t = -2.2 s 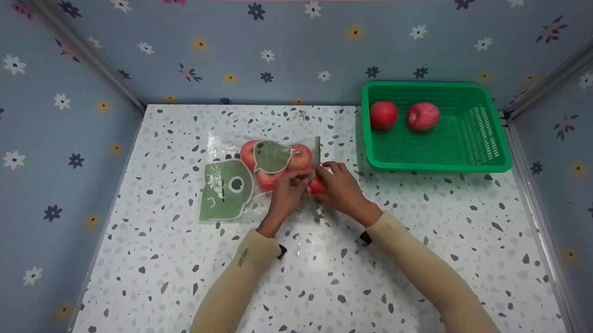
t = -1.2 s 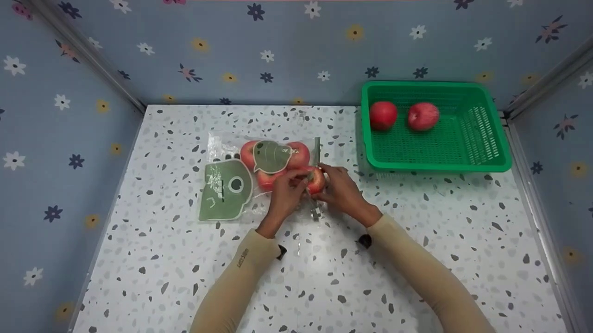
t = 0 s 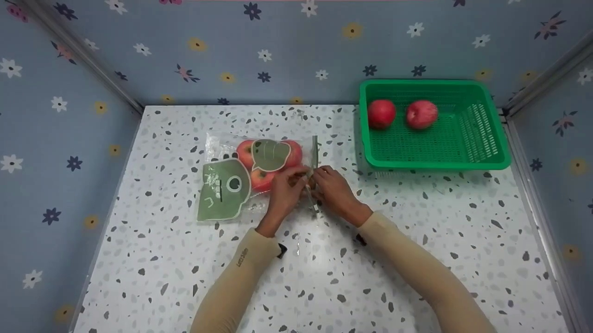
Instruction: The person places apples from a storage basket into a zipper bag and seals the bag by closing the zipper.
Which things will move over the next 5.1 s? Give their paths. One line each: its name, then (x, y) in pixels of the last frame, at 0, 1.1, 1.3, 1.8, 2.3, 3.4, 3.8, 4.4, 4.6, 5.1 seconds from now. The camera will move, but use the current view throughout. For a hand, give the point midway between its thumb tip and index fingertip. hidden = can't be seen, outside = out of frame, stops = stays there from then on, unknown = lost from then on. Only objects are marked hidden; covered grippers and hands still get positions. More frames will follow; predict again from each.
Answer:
right hand: (304, 179) (305, 175) (311, 171) (339, 155) (371, 136) (414, 113) stops

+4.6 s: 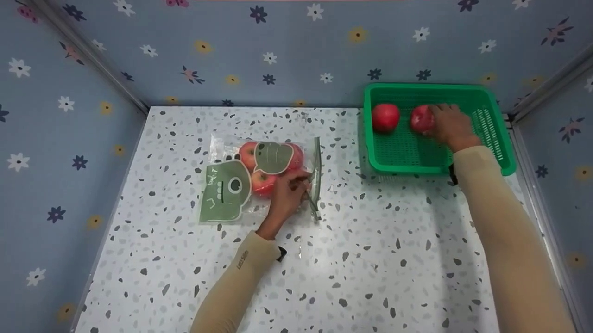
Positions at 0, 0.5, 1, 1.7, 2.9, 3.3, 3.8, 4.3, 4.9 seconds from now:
pinkish-red apple: (424, 119) (426, 123) (426, 132) (424, 132) (414, 130) (404, 133) (389, 140) (371, 147) (342, 168)
right hand: (420, 117) (420, 118) (423, 122) (417, 126) (409, 128) (399, 131) (385, 137) (367, 145) (338, 166)

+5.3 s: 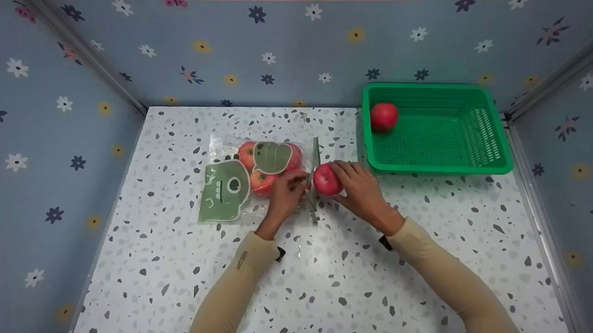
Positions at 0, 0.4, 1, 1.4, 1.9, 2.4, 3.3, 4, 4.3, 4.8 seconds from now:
pinkish-red apple: (328, 179) (324, 182) (321, 184) (316, 186) (314, 186) (301, 189) hidden hidden hidden hidden
right hand: (323, 176) (319, 178) (314, 179) (308, 181) (309, 181) (303, 185) (301, 186) (343, 163) (367, 145) (387, 125)

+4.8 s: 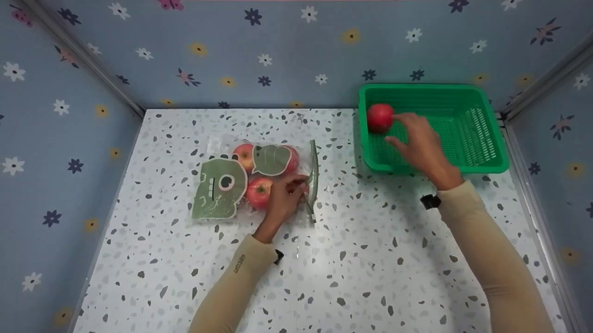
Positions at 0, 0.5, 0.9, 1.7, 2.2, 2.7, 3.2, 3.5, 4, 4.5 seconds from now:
deep red apple: (380, 117) (380, 117) (380, 117) (380, 117) (380, 119) (382, 129) (382, 134) (382, 137) (388, 133) (391, 132)
right hand: (383, 125) (385, 116) (382, 112) (379, 112) (378, 114) (376, 121) (375, 126) (374, 132) (380, 127) (383, 128)

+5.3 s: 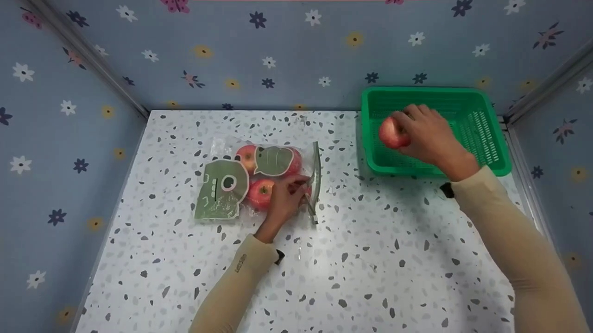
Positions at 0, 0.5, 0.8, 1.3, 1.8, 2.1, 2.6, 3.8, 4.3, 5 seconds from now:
deep red apple: (395, 132) (378, 139) (363, 147) (340, 167) (328, 176) (324, 176) (320, 172) (312, 174) (302, 171) (301, 169)
right hand: (387, 130) (370, 137) (356, 146) (334, 166) (322, 173) (316, 171) (313, 167) (310, 170) stops

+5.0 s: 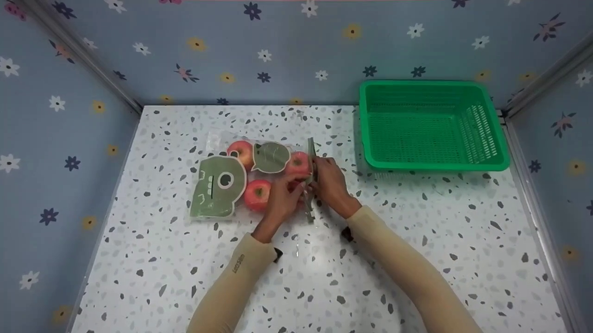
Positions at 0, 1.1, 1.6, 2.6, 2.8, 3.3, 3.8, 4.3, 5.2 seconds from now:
left hand: (300, 177) (300, 177) (299, 177) (298, 180) (299, 180) (301, 187) (298, 210) stops
right hand: (304, 164) (306, 161) (309, 157) (307, 140) (307, 138) (309, 139) stops

